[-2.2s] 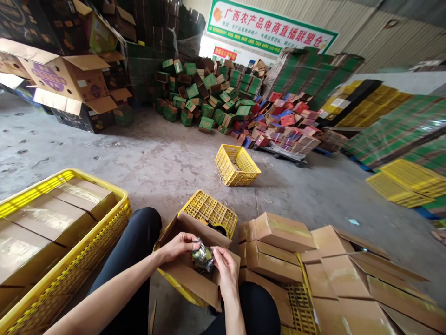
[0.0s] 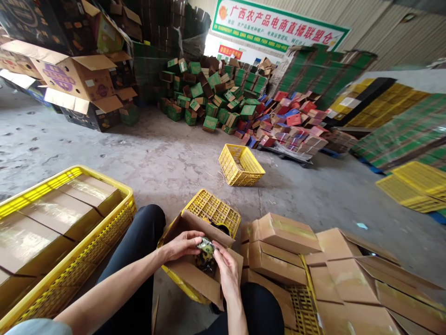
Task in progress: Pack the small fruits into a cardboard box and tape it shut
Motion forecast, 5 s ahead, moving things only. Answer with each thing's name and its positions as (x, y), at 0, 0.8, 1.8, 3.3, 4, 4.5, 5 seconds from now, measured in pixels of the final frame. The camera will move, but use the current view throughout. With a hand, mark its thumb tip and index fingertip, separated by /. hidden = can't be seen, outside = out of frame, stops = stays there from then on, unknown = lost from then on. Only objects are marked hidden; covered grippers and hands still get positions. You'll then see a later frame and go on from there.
green fruit in patterned plastic wrapper: (206, 247) (210, 244) (209, 243) (210, 247) (208, 246) (208, 248) (188, 235)
left hand: (201, 239)/(204, 235) (201, 246)/(203, 224) (205, 251)/(211, 243) (203, 244)/(207, 237) (200, 231)/(201, 235) (203, 249)/(206, 240) (187, 235)/(189, 228)

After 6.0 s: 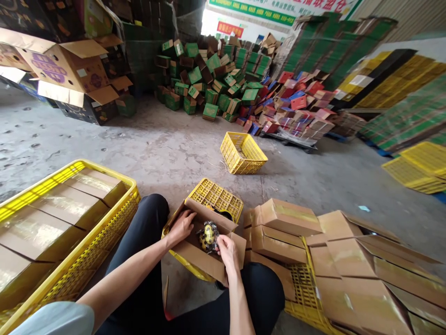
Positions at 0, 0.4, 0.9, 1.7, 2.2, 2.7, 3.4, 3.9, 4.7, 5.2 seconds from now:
yellow fruit in patterned plastic wrapper: (209, 234) (206, 230) (208, 223) (214, 226) (214, 227) (212, 227) (208, 225) (212, 228) (209, 227) (208, 223)
left hand: (191, 225)/(197, 215) (206, 234)/(211, 225) (206, 229)/(206, 218) (201, 216)/(205, 208) (206, 230)/(208, 220) (205, 224)/(205, 222) (205, 226)/(206, 208) (206, 227)/(211, 221) (205, 218)/(207, 224) (201, 216)/(204, 218)
right hand: (217, 235)/(214, 239) (211, 233)/(210, 236) (218, 228)/(215, 229) (223, 230)/(223, 230) (225, 231)/(222, 231) (222, 230)/(219, 227) (219, 231)/(219, 221) (220, 230)/(215, 228) (219, 229)/(222, 220) (224, 234)/(221, 228)

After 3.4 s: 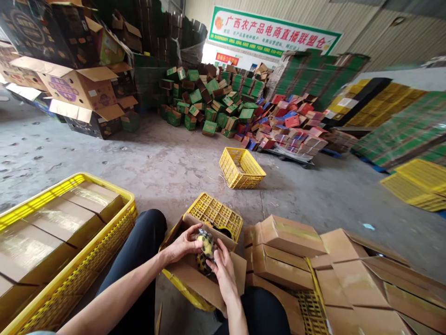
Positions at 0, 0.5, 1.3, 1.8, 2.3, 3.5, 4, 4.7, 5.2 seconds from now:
yellow fruit in patterned plastic wrapper: (205, 243) (209, 246) (206, 245) (205, 240) (197, 240) (191, 236) hidden hidden hidden
left hand: (201, 244)/(203, 224) (202, 245)/(208, 238) (201, 236)/(204, 242) (198, 233)/(201, 235) (192, 237)/(192, 232) (189, 228)/(188, 231) (199, 258)/(205, 238) (198, 246)/(205, 242) (199, 256)/(203, 246)
right hand: (216, 249)/(217, 239) (217, 249)/(212, 246) (216, 247)/(220, 238) (221, 253)/(218, 246) (214, 258)/(211, 252) (214, 249)/(211, 248) (215, 255)/(212, 243) (216, 252)/(215, 250) (217, 250)/(215, 243)

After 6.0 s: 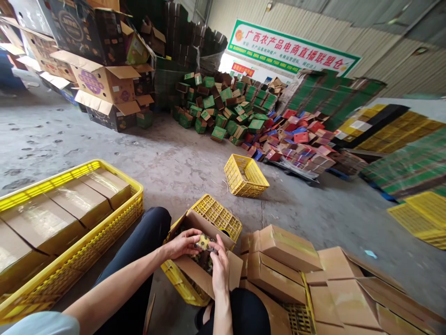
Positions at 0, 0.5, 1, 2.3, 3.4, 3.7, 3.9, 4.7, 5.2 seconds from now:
left hand: (200, 236)/(202, 233) (201, 246)/(206, 236) (198, 233)/(201, 237) (199, 237)/(198, 233) (200, 241)/(202, 234) (200, 236)/(200, 239) (200, 235)/(199, 241) (199, 237)/(201, 235) (199, 249)/(202, 224)
right hand: (213, 250)/(211, 243) (214, 245)/(212, 240) (211, 246)/(210, 238) (220, 246)/(219, 237) (207, 250)/(213, 235) (208, 248)/(209, 238) (207, 248)/(208, 240) (204, 252)/(204, 248) (212, 246)/(212, 241)

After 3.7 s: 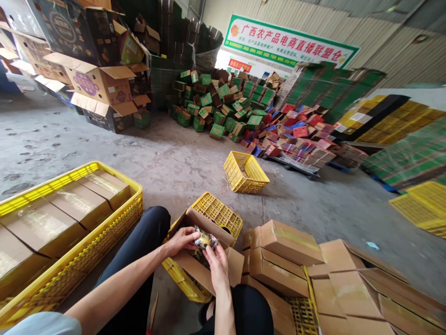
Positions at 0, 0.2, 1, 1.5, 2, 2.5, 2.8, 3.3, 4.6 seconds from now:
yellow fruit in patterned plastic wrapper: (204, 239) (204, 241) (203, 243) (203, 245) (207, 240) (204, 242) (204, 242) (197, 232) hidden
left hand: (200, 234)/(201, 237) (200, 233)/(200, 239) (200, 234)/(201, 233) (199, 246)/(203, 222) (200, 245)/(203, 228) (199, 237)/(199, 232) (199, 244)/(202, 225) (198, 234)/(198, 226) (199, 233)/(202, 233)
right hand: (208, 245)/(209, 235) (207, 245)/(209, 237) (204, 250)/(204, 245) (212, 243)/(213, 238) (209, 245)/(213, 239) (201, 250)/(212, 233) (212, 243)/(217, 236) (216, 242)/(217, 236) (218, 243)/(212, 239)

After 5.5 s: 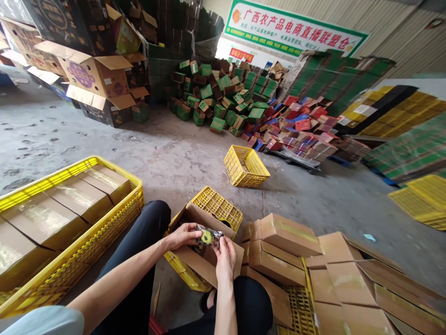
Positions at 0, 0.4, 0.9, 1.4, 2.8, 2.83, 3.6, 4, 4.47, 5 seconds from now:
yellow-green fruit in patterned plastic wrapper: (207, 236) (204, 237) (207, 236) (203, 237) (207, 237) (208, 237) (206, 236) (208, 234) (201, 228) (204, 234)
left hand: (202, 234)/(205, 229) (201, 230)/(203, 234) (199, 222)/(203, 230) (198, 221)/(203, 230) (199, 224)/(204, 226) (199, 223)/(204, 225) (200, 234)/(202, 220) (200, 239)/(204, 221) (200, 231)/(202, 227) (201, 239)/(204, 232)
right hand: (222, 236)/(220, 236) (216, 235)/(214, 231) (219, 235)/(216, 234) (212, 240)/(209, 237) (218, 235)/(215, 233) (219, 235)/(216, 233) (219, 235)/(218, 229) (215, 236)/(215, 230) (203, 239)/(204, 231) (214, 235)/(216, 228)

